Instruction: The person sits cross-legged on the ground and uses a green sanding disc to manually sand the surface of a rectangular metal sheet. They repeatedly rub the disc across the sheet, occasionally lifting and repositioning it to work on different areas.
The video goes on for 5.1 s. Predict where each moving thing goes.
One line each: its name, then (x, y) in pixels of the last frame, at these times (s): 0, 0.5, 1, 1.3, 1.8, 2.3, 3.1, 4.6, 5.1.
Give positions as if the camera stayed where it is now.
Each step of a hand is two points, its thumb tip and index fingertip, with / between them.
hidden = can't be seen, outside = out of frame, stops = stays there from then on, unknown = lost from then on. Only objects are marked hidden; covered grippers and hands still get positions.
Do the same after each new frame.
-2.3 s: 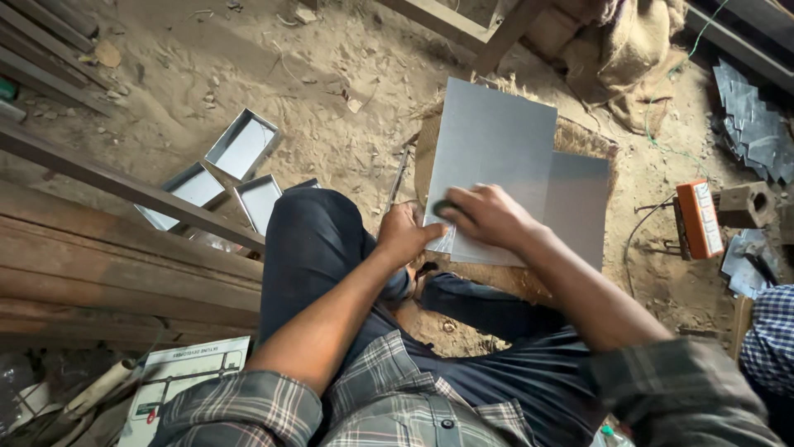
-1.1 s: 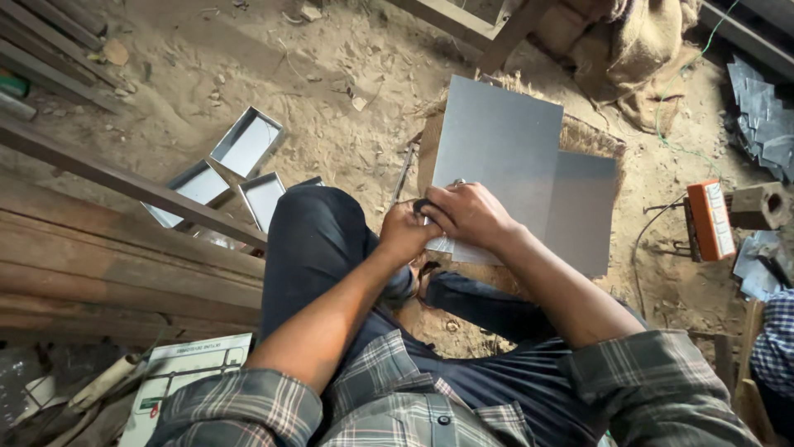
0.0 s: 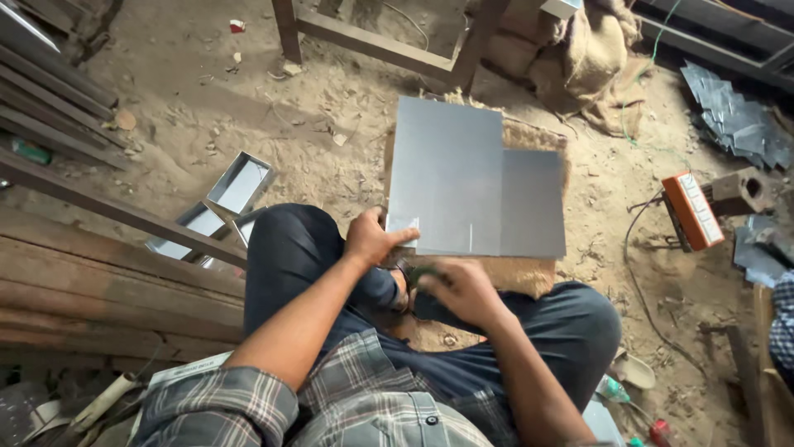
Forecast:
rectangular metal sheet: (447, 178) (458, 194) (481, 193) (499, 197) (463, 206) (460, 196) stops
green sanding disc: (422, 273) (436, 270) (493, 246) (541, 243) (521, 231) (450, 270) stops
small square metal piece: (403, 232) (394, 243) (387, 238) (353, 213) (365, 211) (376, 219) (377, 216) (398, 232) (401, 234)
left hand: (412, 233)/(392, 225) (402, 236)/(402, 244) (388, 231)/(392, 234) (351, 205)/(355, 208) (365, 205)/(368, 205) (383, 214)/(383, 218) (380, 219)/(380, 224) (390, 224)/(384, 230) (403, 255)/(378, 229)
right hand: (426, 277)/(434, 273) (438, 268)/(427, 270) (489, 245)/(483, 239) (540, 242)/(539, 235) (516, 229)/(518, 224) (443, 273)/(445, 265) (436, 266)/(441, 264) stops

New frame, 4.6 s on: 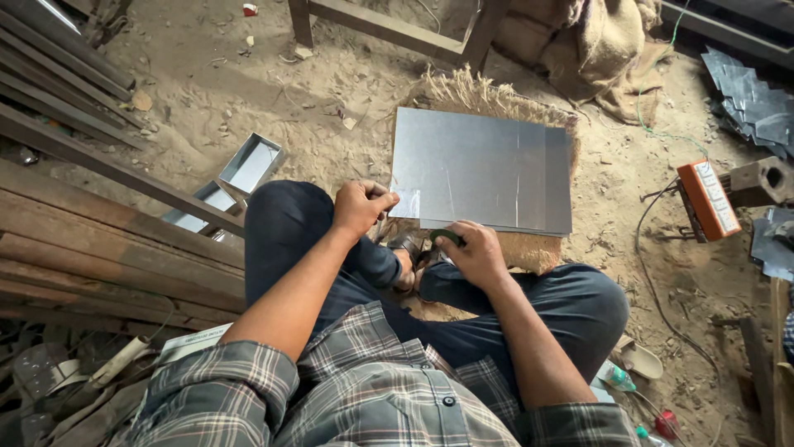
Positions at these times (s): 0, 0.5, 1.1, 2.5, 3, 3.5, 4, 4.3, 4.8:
left hand: (396, 195)/(391, 201) (408, 225)/(385, 199) (410, 219)/(383, 208) (400, 213)/(385, 199) stops

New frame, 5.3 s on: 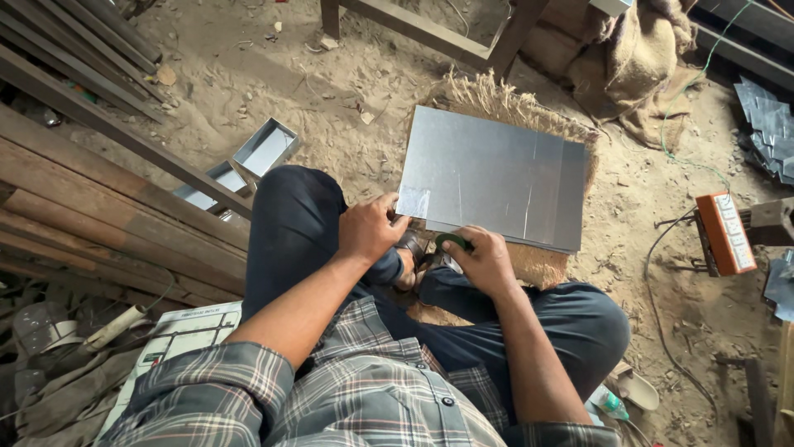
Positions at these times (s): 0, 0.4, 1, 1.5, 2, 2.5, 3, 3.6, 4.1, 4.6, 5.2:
green sanding disc: (452, 242) (459, 237) (468, 222) (438, 177) (428, 202) (429, 199) (431, 192) (437, 181) (414, 249) (423, 254) (427, 255)
left hand: (408, 218)/(395, 196) (416, 218)/(390, 195) (416, 194)/(398, 191) (410, 192)/(394, 188) (410, 187)/(396, 183) (407, 188)/(395, 184) (410, 190)/(395, 187) (410, 190)/(398, 185) (412, 192)/(399, 187) (408, 217)/(392, 194) (404, 221)/(394, 195)
right hand: (444, 244)/(450, 239) (454, 238)/(456, 233) (463, 220)/(463, 218) (432, 172)/(442, 180) (423, 194)/(429, 208) (424, 190)/(430, 200) (428, 184)/(432, 193) (435, 177)/(436, 193) (406, 250)/(419, 258) (416, 251)/(426, 256) (420, 252)/(435, 263)

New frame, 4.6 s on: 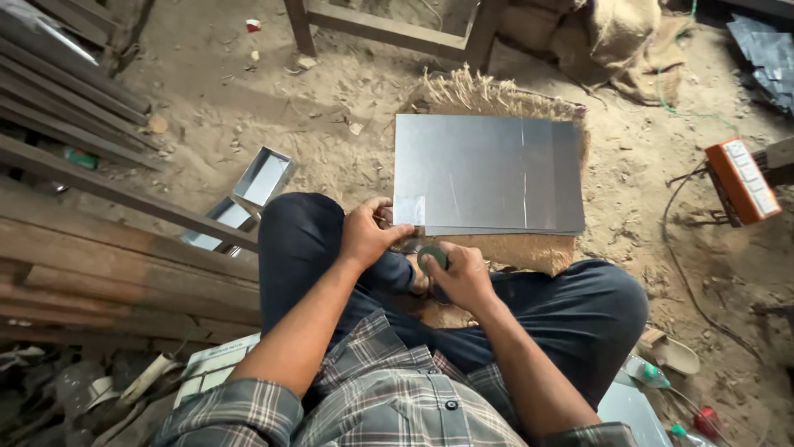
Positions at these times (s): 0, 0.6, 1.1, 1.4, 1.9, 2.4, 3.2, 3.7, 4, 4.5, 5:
green sanding disc: (432, 260) (436, 259) (433, 259) (444, 207) (435, 195) (439, 202) (381, 181) (379, 185) (409, 183) (401, 182) (395, 184)
left hand: (411, 226)/(392, 206) (409, 230)/(394, 207) (413, 211)/(392, 209) (413, 210)/(393, 207) (414, 208)/(397, 207) (411, 206)/(396, 207) (404, 207)/(396, 193) (401, 204)/(392, 195) (407, 206)/(393, 203) (412, 206)/(400, 202) (411, 204)/(408, 192)
right hand: (424, 258)/(435, 260) (428, 258)/(446, 266) (428, 258)/(435, 262) (438, 204)/(444, 215) (430, 190)/(441, 204) (435, 203)/(436, 207) (376, 185)/(377, 177) (376, 189)/(378, 181) (399, 186)/(404, 183) (390, 186)/(390, 183) (396, 193)/(392, 181)

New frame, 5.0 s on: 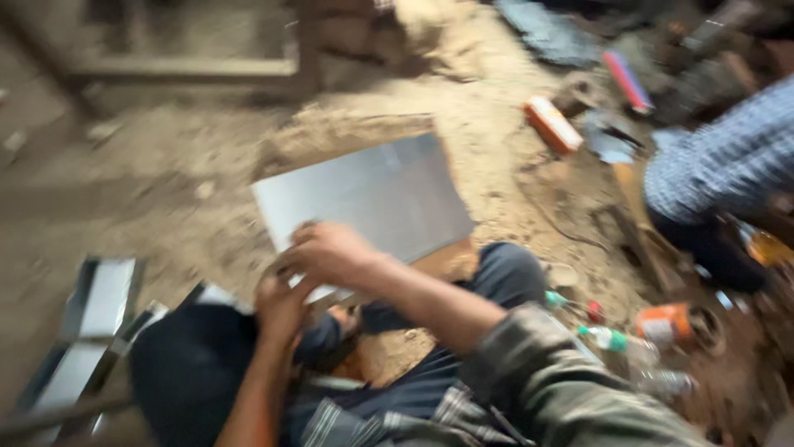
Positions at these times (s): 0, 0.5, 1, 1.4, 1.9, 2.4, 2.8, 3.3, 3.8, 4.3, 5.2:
rectangular metal sheet: (351, 217) (351, 217) (351, 217) (351, 217) (351, 217) (362, 213) (365, 215) (368, 211) (374, 219) (393, 206) (380, 203)
green sanding disc: (293, 268) (287, 272) (287, 270) (286, 268) (282, 271) (403, 228) (410, 252) (402, 296) (413, 251) (439, 231) (437, 214)
small square metal piece: hidden hidden hidden (319, 284) (315, 289) (322, 278) (317, 282) (305, 285) (357, 309) (307, 287) (289, 270)
left hand: (317, 276)/(305, 263) (319, 272)/(306, 263) (315, 274)/(305, 256) (316, 269)/(301, 259) (312, 271)/(302, 264) (321, 273)/(305, 274) (331, 275)/(315, 278) (321, 276)/(321, 280) (364, 299)/(363, 301) (306, 276)/(308, 269) (297, 275)/(281, 269)
right hand: (297, 276)/(286, 265) (295, 282)/(288, 266) (301, 280)/(291, 262) (290, 271)/(292, 265) (283, 272)/(284, 267) (394, 234)/(392, 237) (402, 251)/(404, 260) (400, 292)/(393, 296) (412, 247)/(402, 254) (440, 226)/(429, 226) (435, 214)/(426, 213)

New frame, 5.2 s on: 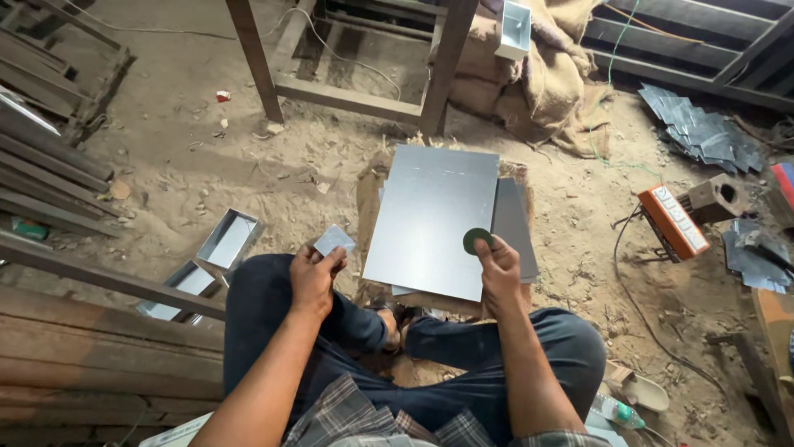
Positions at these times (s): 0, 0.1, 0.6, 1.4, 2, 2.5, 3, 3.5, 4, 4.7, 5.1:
rectangular metal sheet: (434, 219) (433, 218) (421, 209) (418, 203) (412, 202) (409, 202) (409, 197) stops
green sanding disc: (478, 242) (477, 240) (477, 236) (469, 242) (456, 247) (457, 248) (449, 249) stops
small square metal piece: (334, 243) (337, 244) (353, 253) (365, 256) (364, 251) (366, 255) (363, 250) stops
left hand: (338, 249)/(329, 240) (340, 250)/(335, 240) (353, 251)/(348, 251) (356, 242)/(350, 238) (357, 240)/(349, 239) (361, 253)/(348, 232) (361, 267)/(357, 228) (361, 265)/(359, 229) (358, 262)/(346, 239) (357, 263)/(355, 224) (355, 264)/(357, 228)
right hand: (475, 241)/(469, 238) (473, 237)/(469, 233) (478, 232)/(474, 227) (473, 239)/(469, 224) (461, 245)/(454, 238) (462, 244)/(456, 232) (451, 244)/(448, 240) stops

